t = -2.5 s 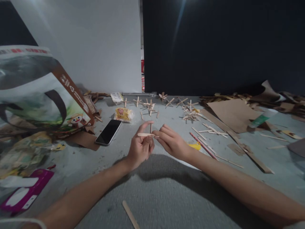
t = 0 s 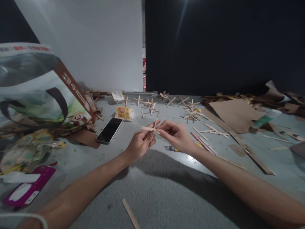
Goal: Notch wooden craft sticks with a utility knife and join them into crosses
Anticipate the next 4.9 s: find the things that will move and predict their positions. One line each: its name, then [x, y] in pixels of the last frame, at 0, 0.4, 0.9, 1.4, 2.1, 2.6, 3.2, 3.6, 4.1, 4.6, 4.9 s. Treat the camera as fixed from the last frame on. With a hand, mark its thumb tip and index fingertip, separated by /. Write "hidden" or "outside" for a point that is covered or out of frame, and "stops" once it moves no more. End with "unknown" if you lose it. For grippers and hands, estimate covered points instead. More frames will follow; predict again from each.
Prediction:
wooden craft stick cross: [154, 130] [155, 130] [159, 128] [165, 134] [168, 132] [169, 133] [169, 133] [162, 126] [160, 125] [160, 124] [158, 128]
wooden craft stick: [151, 129] [151, 129] [157, 129] [167, 128] [167, 127] [168, 130] [169, 131] [159, 127] [157, 124] [162, 121] [158, 126]
left hand: [158, 131]/[156, 144] [157, 132]/[150, 146] [163, 133]/[168, 122] [163, 139]/[175, 120] [169, 136]/[170, 117] [170, 138]/[173, 120] [170, 141]/[172, 122] [168, 132]/[169, 115] [165, 130]/[166, 114] [159, 123]/[154, 112] [158, 128]/[153, 117]
right hand: [156, 131]/[157, 135] [156, 131]/[158, 135] [160, 130]/[162, 133] [164, 130]/[168, 137] [162, 131]/[163, 135] [163, 133]/[167, 136] [165, 134]/[167, 137] [165, 127]/[165, 127] [164, 126]/[164, 127] [160, 124]/[160, 127] [158, 127]/[158, 130]

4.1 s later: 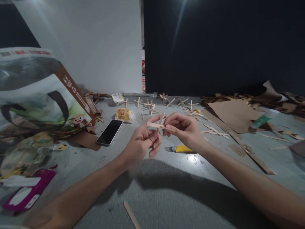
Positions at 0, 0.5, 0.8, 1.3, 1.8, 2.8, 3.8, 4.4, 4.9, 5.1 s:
wooden craft stick cross: [161, 126] [161, 125] [159, 129] [155, 134] [157, 136] [159, 138] [149, 140] stops
wooden craft stick: [157, 125] [162, 122] [159, 127] [153, 132] [155, 137] [139, 128] [153, 136] [160, 139] [165, 142] [165, 142]
left hand: [166, 131]/[166, 115] [159, 124]/[154, 113] [159, 129]/[153, 119] [157, 135]/[154, 135] [155, 135]/[154, 136] [145, 126]/[138, 130] [160, 137]/[160, 143] [162, 144]/[164, 150] [163, 147]/[166, 155] [163, 148]/[166, 155]
right hand: [164, 127]/[164, 128] [160, 125]/[161, 128] [158, 129]/[158, 131] [155, 133]/[155, 135] [157, 132]/[157, 137] [158, 135]/[158, 137] [175, 149]/[173, 145] [179, 152]/[173, 150] [178, 156]/[169, 149] [179, 156]/[169, 149]

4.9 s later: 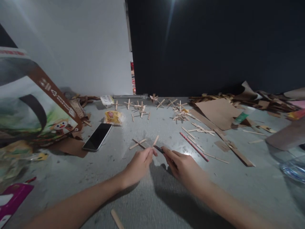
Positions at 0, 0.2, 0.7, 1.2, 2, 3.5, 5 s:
yellow utility knife: [165, 153] [166, 153] [166, 153] [166, 153] [167, 156] [165, 171] [167, 162]
left hand: [153, 150]/[156, 158] [153, 151]/[156, 158] [153, 152]/[156, 158] [152, 154]/[156, 158] [149, 156]/[155, 157] [150, 148]/[152, 155] [152, 148]/[151, 157]
right hand: [167, 158]/[159, 151] [168, 158]/[159, 151] [169, 159]/[160, 150] [171, 161]/[160, 149] [165, 157]/[161, 162] [156, 159]/[149, 152] [161, 160]/[152, 155]

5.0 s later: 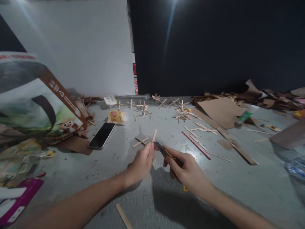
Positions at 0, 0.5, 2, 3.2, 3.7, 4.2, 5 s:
yellow utility knife: [170, 159] [170, 159] [171, 169] [168, 158] [172, 154] stops
wooden craft stick: [153, 140] [154, 140] [153, 141] [151, 140] [158, 145] stops
left hand: [154, 145]/[153, 155] [154, 146]/[156, 153] [156, 143]/[153, 156] [156, 143]/[154, 152] [160, 152]/[166, 155] [160, 152]/[168, 152] [160, 155]/[166, 158]
right hand: [163, 157]/[154, 153] [165, 157]/[156, 153] [160, 156]/[162, 164] [162, 154]/[159, 159] [162, 154]/[157, 152] [162, 152]/[157, 153] [162, 151]/[162, 157]

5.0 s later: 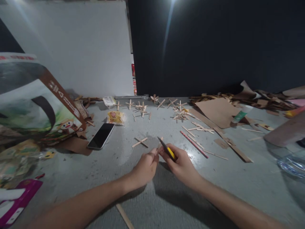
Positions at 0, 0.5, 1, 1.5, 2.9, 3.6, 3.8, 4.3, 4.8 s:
wooden craft stick: [159, 146] [159, 146] [159, 147] [159, 146] [153, 142] [159, 144] [159, 145] [160, 148] [161, 147]
left hand: [159, 155]/[165, 157] [158, 154]/[163, 159] [160, 155]/[164, 159] [159, 156]/[162, 160] [157, 146]/[157, 150] [162, 152]/[158, 154] [162, 152]/[159, 153] [162, 155]/[160, 157] [163, 156]/[161, 157]
right hand: [161, 151]/[161, 156] [161, 151]/[160, 157] [159, 150]/[159, 154] [159, 150]/[159, 154] [161, 150]/[161, 154] [161, 152]/[158, 150] stops

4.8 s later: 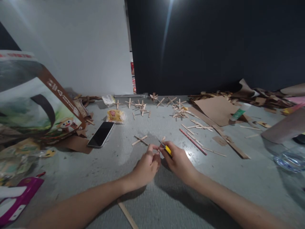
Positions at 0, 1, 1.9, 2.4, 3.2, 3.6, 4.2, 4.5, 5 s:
yellow utility knife: [168, 149] [168, 152] [165, 169] [168, 167] [172, 150] [172, 152] [170, 149] [172, 150] [173, 147]
wooden craft stick: [160, 145] [152, 138] [151, 138] [150, 137] [159, 142] [159, 142] [161, 144] [161, 145] [159, 146]
left hand: [163, 153]/[160, 154] [152, 144]/[151, 146] [150, 146]/[150, 147] [150, 145]/[148, 146] [159, 149]/[158, 149] [159, 150]/[160, 150] [161, 152]/[160, 152] [162, 151]/[159, 153] [160, 146]/[157, 153]
right hand: [161, 148]/[159, 149] [164, 151]/[158, 154] [156, 152]/[156, 163] [158, 149]/[157, 159] [162, 148]/[158, 148] [161, 150]/[158, 151] [160, 148]/[160, 151] [161, 148]/[160, 149] [164, 145]/[162, 143]

